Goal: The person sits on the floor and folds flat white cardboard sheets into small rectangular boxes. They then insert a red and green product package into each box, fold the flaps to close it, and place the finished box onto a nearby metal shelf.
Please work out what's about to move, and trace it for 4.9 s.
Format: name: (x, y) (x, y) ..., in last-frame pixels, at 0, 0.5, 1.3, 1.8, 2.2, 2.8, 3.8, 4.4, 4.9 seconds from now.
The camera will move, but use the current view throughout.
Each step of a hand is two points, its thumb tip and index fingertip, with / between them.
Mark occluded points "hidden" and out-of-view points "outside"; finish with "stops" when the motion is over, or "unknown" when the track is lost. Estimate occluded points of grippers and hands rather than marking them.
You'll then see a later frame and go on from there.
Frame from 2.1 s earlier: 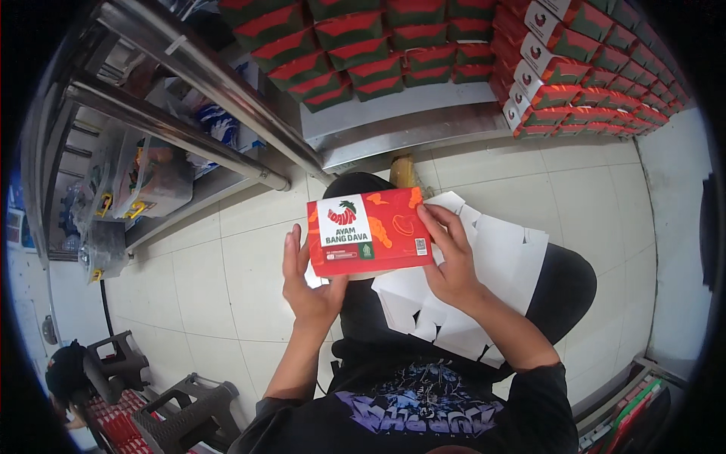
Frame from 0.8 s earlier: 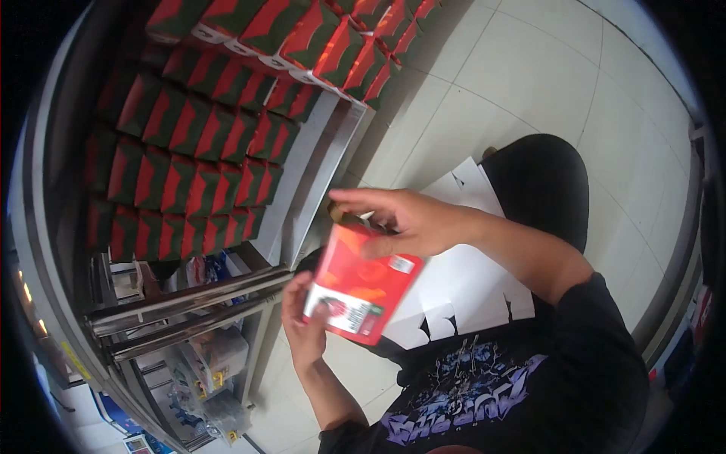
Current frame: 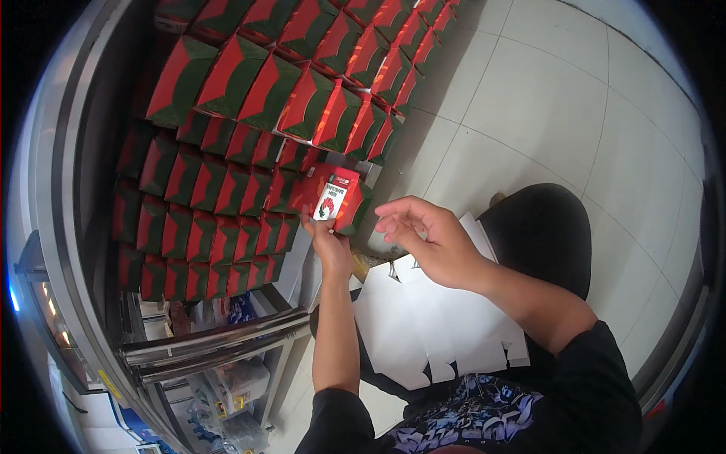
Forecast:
red and green cardboard food box: (332, 199) (337, 172) (334, 181) stops
red and green cardboard food box: (437, 318) (437, 318) (437, 318) (437, 318) (432, 315) (328, 281) (324, 289) (407, 297) (383, 306)
left hand: (330, 215)/(306, 202) (342, 178)/(311, 186) (486, 354)/(474, 303) (486, 363)/(478, 318) (481, 367)/(479, 349) (309, 320)/(301, 300) (369, 320)/(354, 299) (399, 339)/(405, 329) (426, 351)/(432, 339)
right hand: (390, 226)/(379, 215) (391, 228)/(380, 220) (419, 197)/(406, 191) (436, 179)/(420, 177) (437, 177)/(421, 175) (397, 326)/(373, 306) (390, 327)/(390, 305) (389, 328)/(378, 320) (387, 280)/(390, 223)

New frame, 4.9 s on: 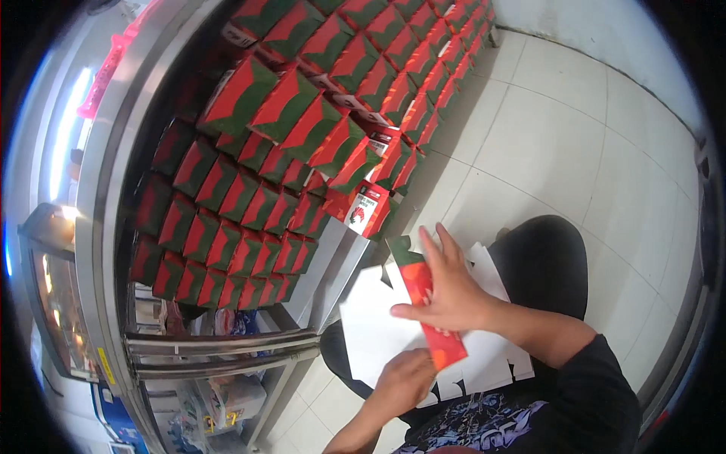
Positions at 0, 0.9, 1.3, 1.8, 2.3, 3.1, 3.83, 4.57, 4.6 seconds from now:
red and green cardboard food box: (403, 318) (369, 286) (374, 280) (412, 310) (410, 303) (397, 331) (418, 334) (353, 366) (356, 364)
left hand: (436, 367)/(443, 356) (375, 292)/(375, 285) (408, 325)/(403, 303) (422, 348)/(432, 333) (424, 352)/(436, 338) (405, 317)/(367, 319) (367, 346)/(383, 339) (331, 402)/(311, 386) (334, 401)/(315, 386)
right hand: (407, 296)/(414, 244) (407, 331)/(393, 306) (415, 320)/(390, 288) (417, 340)/(404, 328) (416, 334)/(405, 321) (413, 328)/(411, 315) (421, 277)/(414, 292) (390, 345)/(349, 334) (393, 348)/(355, 332)

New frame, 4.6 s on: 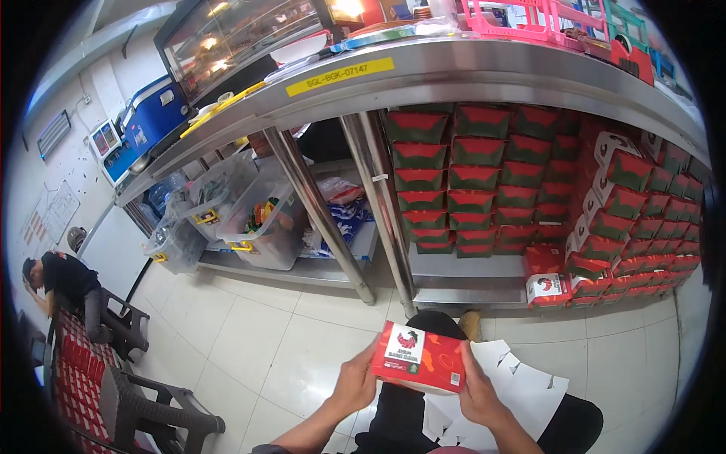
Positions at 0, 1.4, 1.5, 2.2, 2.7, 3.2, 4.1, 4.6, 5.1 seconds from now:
red and green cardboard food box: (421, 359) (425, 367) (426, 368) (464, 387) (540, 273) (544, 263) (552, 266) stops
left hand: (376, 363)/(379, 336) (367, 367)/(362, 348) (368, 365)/(362, 343) (398, 377)/(401, 341) (528, 277)/(513, 281) (541, 271)/(518, 273) (533, 300)/(523, 254) outside outside
right hand: (465, 381)/(466, 344) (442, 404)/(455, 363) (442, 406)/(460, 361) (473, 388)/(493, 346) (543, 362)/(541, 344) (534, 364)/(530, 350) (530, 362)/(529, 349) (565, 367)/(564, 358) (592, 382)/(592, 375)

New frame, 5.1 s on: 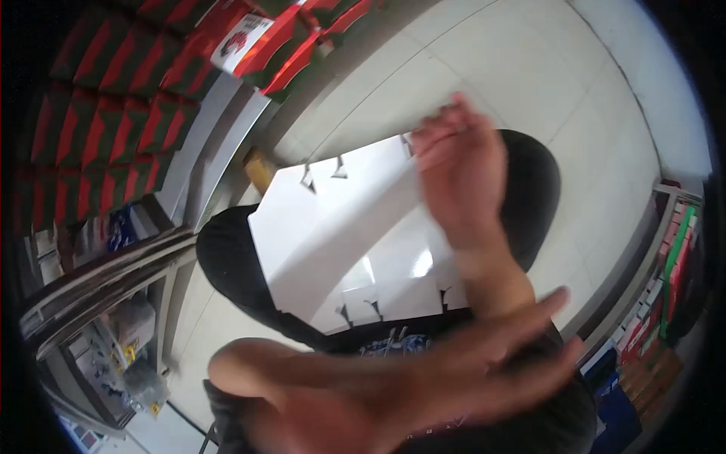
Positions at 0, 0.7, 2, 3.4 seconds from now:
red and green cardboard food box: (357, 238) (347, 255) (255, 194) (335, 214)
left hand: outside/(552, 383) (387, 294)/(382, 285) (351, 271)/(339, 249) (354, 264)/(340, 223)
right hand: (465, 108)/(454, 100) (545, 104)/(536, 93) (368, 259)/(370, 234) (390, 173)/(366, 127)

